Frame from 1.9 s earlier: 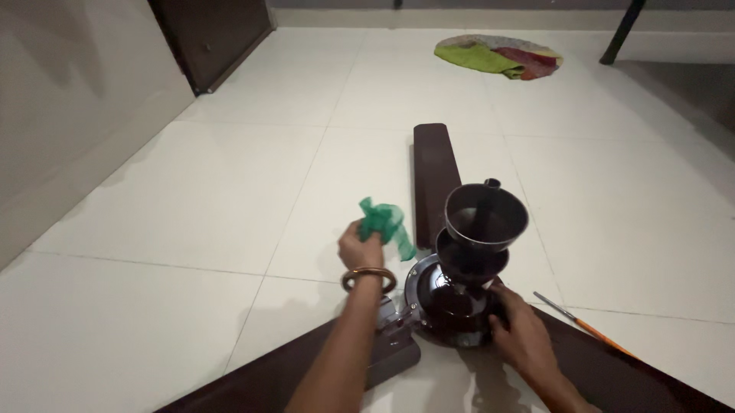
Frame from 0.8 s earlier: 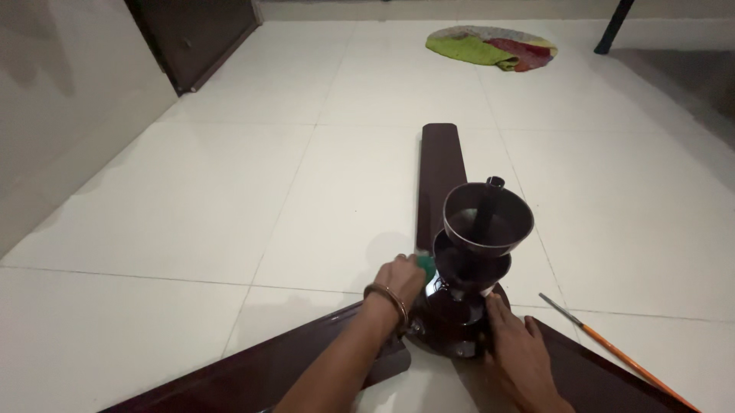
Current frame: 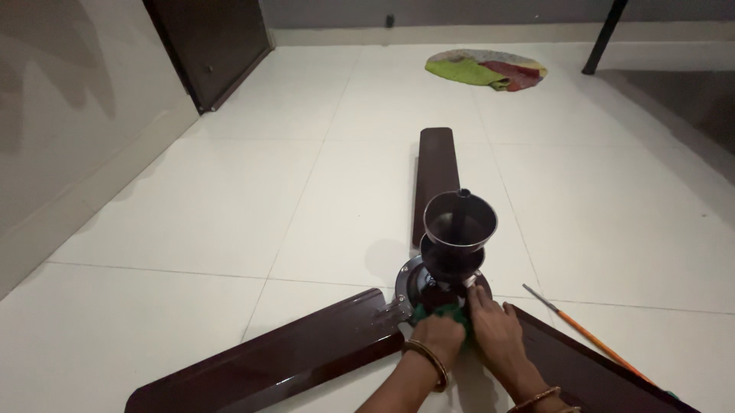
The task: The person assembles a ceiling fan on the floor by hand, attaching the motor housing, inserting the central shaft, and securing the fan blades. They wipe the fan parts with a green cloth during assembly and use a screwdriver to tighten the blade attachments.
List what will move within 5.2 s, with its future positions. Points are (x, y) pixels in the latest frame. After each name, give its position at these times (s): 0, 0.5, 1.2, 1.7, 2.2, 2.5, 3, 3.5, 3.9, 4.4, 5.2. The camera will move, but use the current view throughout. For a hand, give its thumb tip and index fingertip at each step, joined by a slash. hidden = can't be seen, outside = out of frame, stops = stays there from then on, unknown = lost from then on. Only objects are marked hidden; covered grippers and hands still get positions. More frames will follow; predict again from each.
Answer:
green cloth: (440, 314) (461, 335) (438, 325) (411, 325) (387, 307) (386, 281) (441, 323) (521, 290) (480, 276) (481, 304) (605, 281)
left hand: (448, 339)/(448, 339) (460, 331)/(461, 328) (402, 323)/(395, 314) (388, 282)/(380, 280) (361, 249)/(357, 253) (372, 264)/(365, 270) (430, 322)/(434, 322) (451, 329)/(416, 264) (453, 328)/(422, 263) (450, 328)/(429, 267) (451, 335)/(437, 269)
right hand: (481, 325)/(476, 284) (451, 355)/(457, 310) (447, 324)/(439, 314) (419, 321)/(417, 312) (393, 305)/(394, 295) (389, 282)/(392, 266) (440, 336)/(438, 310) (529, 296)/(522, 280) (489, 292)/(476, 277) (481, 333)/(472, 321) (608, 287)/(606, 270)

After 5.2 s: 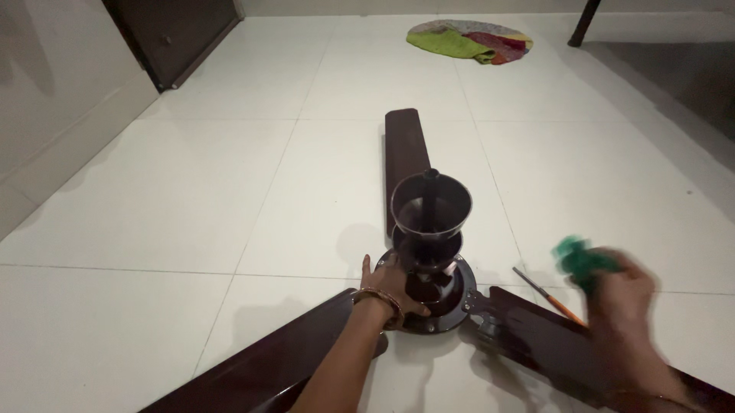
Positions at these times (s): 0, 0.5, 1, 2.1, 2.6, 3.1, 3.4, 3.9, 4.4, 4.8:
green cloth: (583, 262) (439, 323) (408, 323) (435, 311) (479, 237) (471, 254) (467, 264) (464, 289) (545, 312) outside
left hand: (427, 321)/(414, 253) (389, 282)/(375, 262) (379, 289)/(374, 274) (388, 302)/(377, 272) (380, 302)/(378, 267) (382, 307)/(383, 255) (384, 305)/(382, 254) (384, 301)/(378, 250) (393, 294)/(378, 255) (517, 340)/(508, 328)
right hand: (586, 268)/(585, 251) (456, 337)/(439, 313) (418, 332)/(407, 320) (456, 345)/(447, 335) (470, 238)/(466, 224) (426, 250)/(422, 241) (465, 269)/(461, 260) (484, 298)/(466, 292) (559, 321)/(545, 307) outside

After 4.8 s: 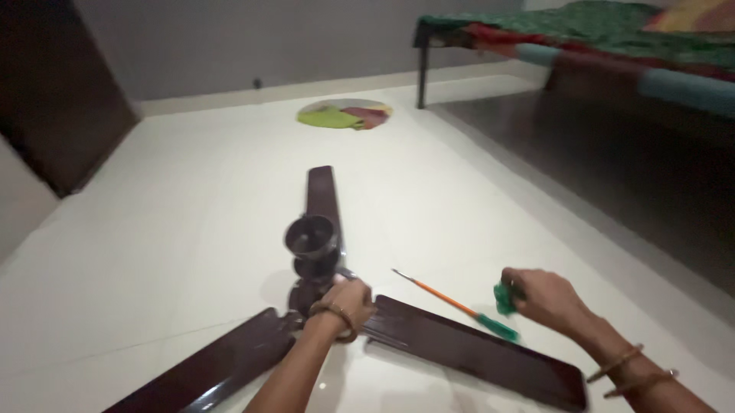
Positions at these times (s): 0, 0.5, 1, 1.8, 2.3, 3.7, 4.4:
green cloth: (505, 297) (680, 389) hidden hidden hidden hidden (551, 338)
orange screwdriver with green handle: (456, 305) (456, 305) (456, 305) (456, 305) (438, 299) (391, 264) (384, 249)
left hand: (371, 311)/(368, 306) (556, 332)/(571, 326) (406, 233)/(407, 230) (338, 260)/(338, 250) (360, 270)/(365, 264) (383, 285)/(383, 285) (317, 342)/(326, 303)
right hand: (513, 299)/(510, 297) (719, 376)/(694, 343) (533, 283)/(517, 270) (455, 301)/(451, 287) (457, 308)/(462, 308) (393, 239)/(396, 239) (391, 234)/(394, 232)

